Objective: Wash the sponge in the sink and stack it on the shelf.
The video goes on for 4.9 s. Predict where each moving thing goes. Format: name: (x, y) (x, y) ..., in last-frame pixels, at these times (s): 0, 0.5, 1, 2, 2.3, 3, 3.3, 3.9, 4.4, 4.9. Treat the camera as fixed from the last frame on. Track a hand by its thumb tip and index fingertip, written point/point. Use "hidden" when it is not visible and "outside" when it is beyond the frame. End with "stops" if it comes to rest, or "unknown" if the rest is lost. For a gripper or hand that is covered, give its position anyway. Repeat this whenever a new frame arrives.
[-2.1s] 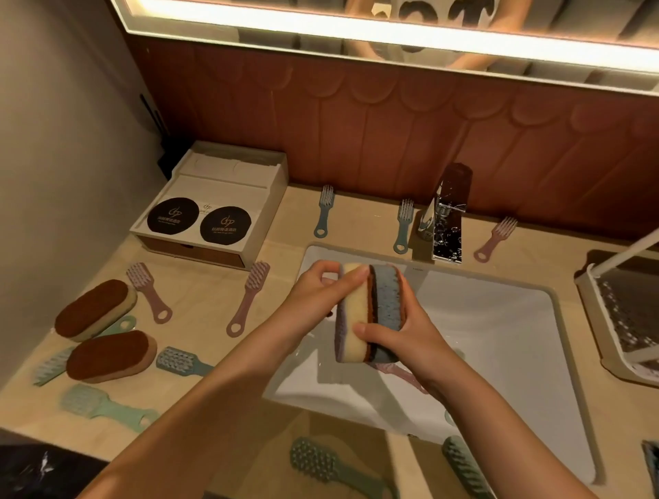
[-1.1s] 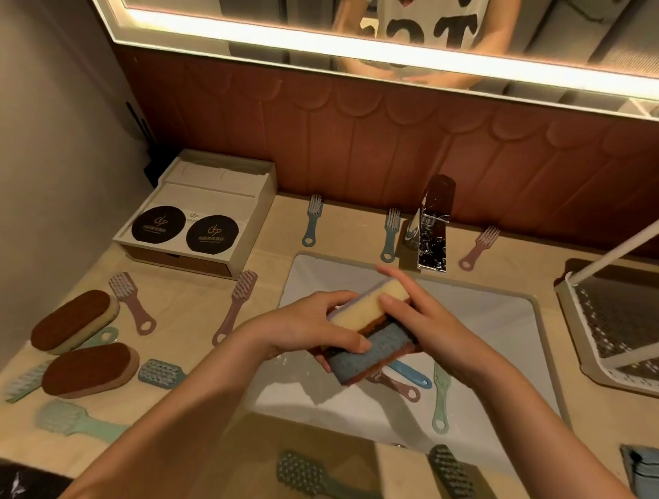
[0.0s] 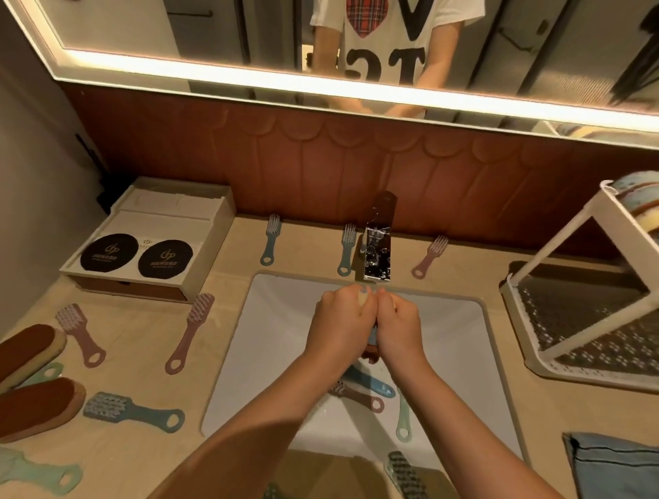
yellow and blue sponge pair: (369, 324) (458, 313) (622, 292) outside outside outside outside outside outside hidden
left hand: (372, 285)/(371, 313) (451, 271)/(432, 292) (554, 244)/(528, 238) outside outside outside outside outside (649, 251)/(652, 262) (371, 316)/(384, 323)
right hand: (380, 289)/(370, 315) (451, 272)/(431, 288) (586, 245)/(555, 244) outside outside outside outside outside outside (422, 307)/(418, 317)

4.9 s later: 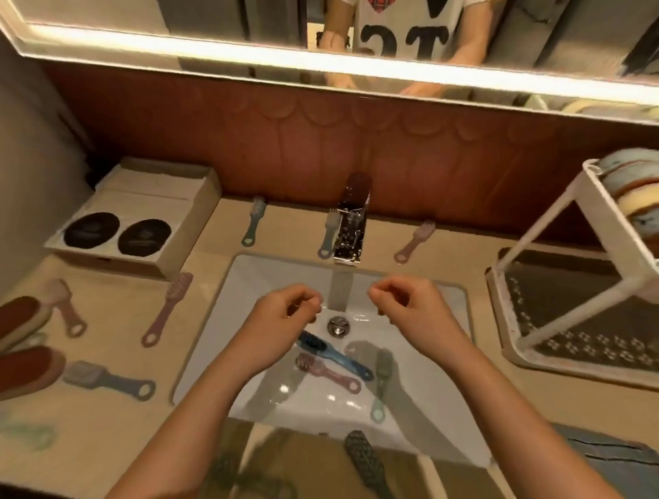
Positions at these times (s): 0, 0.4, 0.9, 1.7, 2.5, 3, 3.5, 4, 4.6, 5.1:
pink sponge with brown pad: (27, 371) (27, 371) (6, 378) (101, 305) (177, 303) (201, 305) (255, 297) (313, 327) (379, 318) (386, 326)
yellow sponge with brown pad: (21, 320) (21, 320) (21, 320) (21, 320) (14, 325) (30, 302) (172, 290) (280, 320) (329, 321) (355, 328)
left hand: (317, 299)/(328, 305) (168, 356)/(178, 358) (50, 388)/(39, 333) (105, 287)/(97, 269) (43, 333)/(1, 293) (34, 306)/(15, 275) (166, 277)/(156, 255) (289, 288)/(282, 294) (331, 300)/(333, 295) (369, 310)/(373, 295)
right hand: (368, 290)/(364, 300) (248, 337)/(246, 345) (185, 360)/(187, 366) (118, 338)/(134, 286) (166, 301)/(173, 268) (192, 302)/(199, 270) (251, 287)/(265, 263) (313, 312)/(334, 286) (390, 301)/(390, 275) (400, 309)/(386, 294)

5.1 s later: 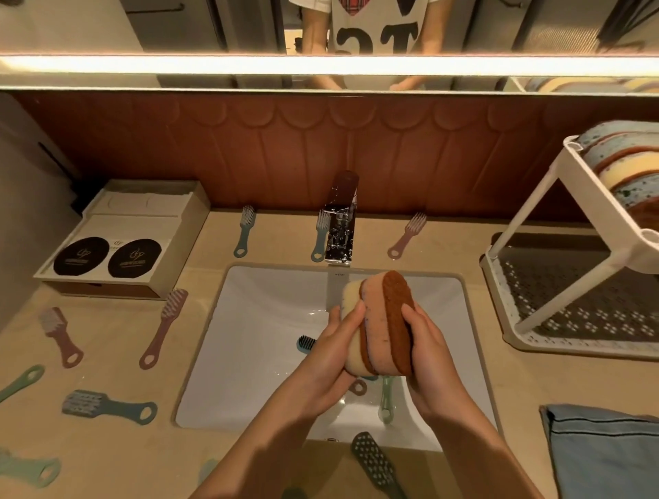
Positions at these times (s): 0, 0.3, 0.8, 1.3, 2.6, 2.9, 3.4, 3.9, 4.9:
pink sponge with brown pad: (387, 323) (404, 328) (403, 365) (412, 326) (472, 272) (586, 215) outside outside outside
yellow sponge with brown pad: (356, 327) (380, 329) (415, 314) (419, 291) (493, 226) (562, 174) outside outside outside
left hand: (368, 308)/(372, 293) (398, 314)/(388, 295) (425, 339)/(417, 284) (409, 263)/(394, 272) (443, 232)/(435, 230) (476, 182)/(482, 179) (598, 161)/(583, 161) outside outside
right hand: (399, 304)/(384, 290) (413, 312)/(394, 301) (399, 308)/(388, 269) (415, 280)/(408, 279) (492, 255)/(492, 215) (608, 199)/(603, 167) outside outside outside

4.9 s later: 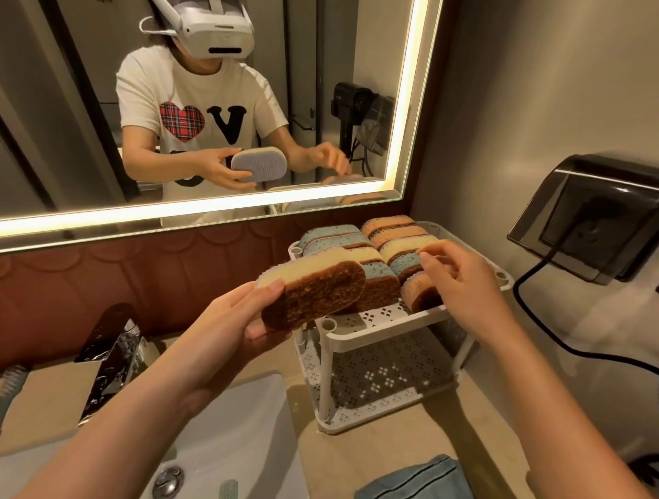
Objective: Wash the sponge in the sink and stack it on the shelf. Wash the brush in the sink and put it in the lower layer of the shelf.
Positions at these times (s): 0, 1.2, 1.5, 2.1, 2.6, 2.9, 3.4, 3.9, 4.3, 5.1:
pink sponge with brown pad: (420, 291) (420, 291) (420, 291) (431, 281) (451, 276) stops
yellow sponge with brown pad: (312, 287) (371, 303) (374, 302) (374, 305) (369, 307) stops
green brush: outside outside outside outside outside outside outside outside outside (357, 434)
green brush: hidden hidden hidden hidden hidden hidden outside outside outside (184, 477)
left hand: (283, 282)/(302, 286) (355, 301)/(343, 274) (361, 295)/(351, 279) (354, 303)/(343, 290) (322, 319)/(318, 293) (214, 400)/(226, 376) outside outside outside (163, 498)/(177, 494)
right hand: (420, 250)/(412, 250) (392, 285)/(392, 271) (394, 280)/(388, 266) (414, 268)/(441, 244) (367, 276)/(366, 250) (225, 370)/(221, 338) outside outside outside (353, 421)/(356, 406)

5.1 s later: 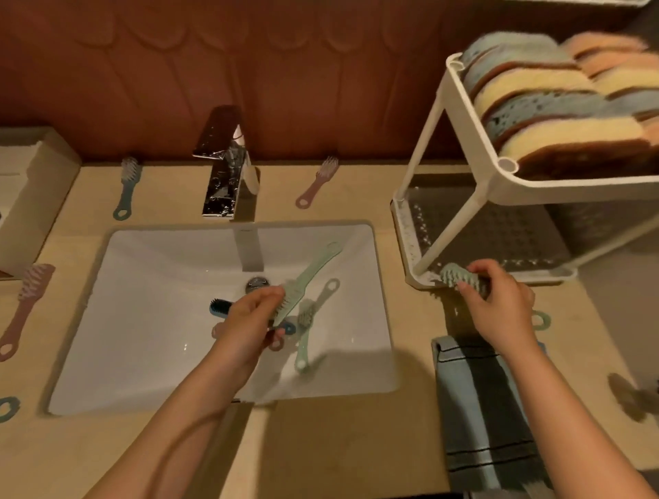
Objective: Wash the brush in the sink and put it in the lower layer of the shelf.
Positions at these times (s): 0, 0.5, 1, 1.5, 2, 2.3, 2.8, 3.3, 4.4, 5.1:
green brush: (482, 290) (458, 264) (459, 270) (452, 273) stops
green brush: (304, 280) (347, 288) (379, 296) (419, 308) (494, 282) (467, 256) (448, 258) (451, 266) hidden hidden
left hand: (281, 292)/(291, 292) (322, 296)/(331, 296) (353, 306)/(359, 305) (405, 305)/(404, 303) (458, 247)/(459, 224) (456, 238)/(454, 234) (455, 237)/(452, 231) (450, 242)/(450, 240) (222, 348)/(222, 323) (222, 346)/(221, 329)
right hand: (459, 281)/(465, 269) (436, 269)/(430, 260) (451, 267)/(442, 263) (417, 314)/(406, 283) (478, 286)/(477, 270) (464, 258)/(459, 244) (440, 261)/(430, 250) (450, 268)/(444, 258) (287, 329)/(289, 326) (302, 340)/(306, 327)

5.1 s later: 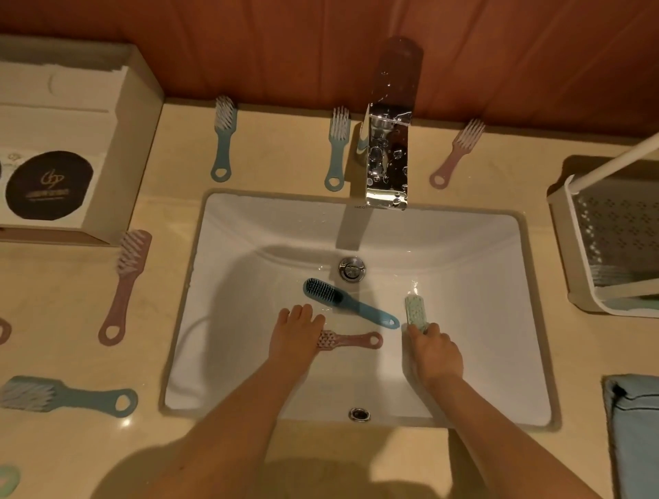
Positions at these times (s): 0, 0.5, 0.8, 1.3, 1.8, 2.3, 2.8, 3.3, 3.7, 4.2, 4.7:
pale green brush: (417, 324) (410, 348) (420, 357) (492, 357) outside outside (643, 263) (652, 264) outside stops
pink brush: (345, 340) (325, 341) (312, 336) (356, 336) (505, 354) (569, 348) (599, 356) (610, 363) outside outside hidden
left hand: (319, 336)/(316, 315) (314, 350)/(304, 333) (303, 342)/(300, 331) (328, 309)/(341, 303) (448, 304)/(460, 301) (493, 295)/(513, 305) (512, 300)/(535, 308) (535, 307)/(548, 310) (611, 316)/(602, 311) outside outside
right hand: (412, 342)/(412, 325) (412, 358)/(413, 354) (422, 374)/(419, 370) (476, 342)/(464, 359) (633, 355)/(626, 349) (657, 255)/(655, 238) (619, 253)/(608, 243) (630, 254)/(622, 243) outside/(643, 319) outside (636, 229)/(651, 201)

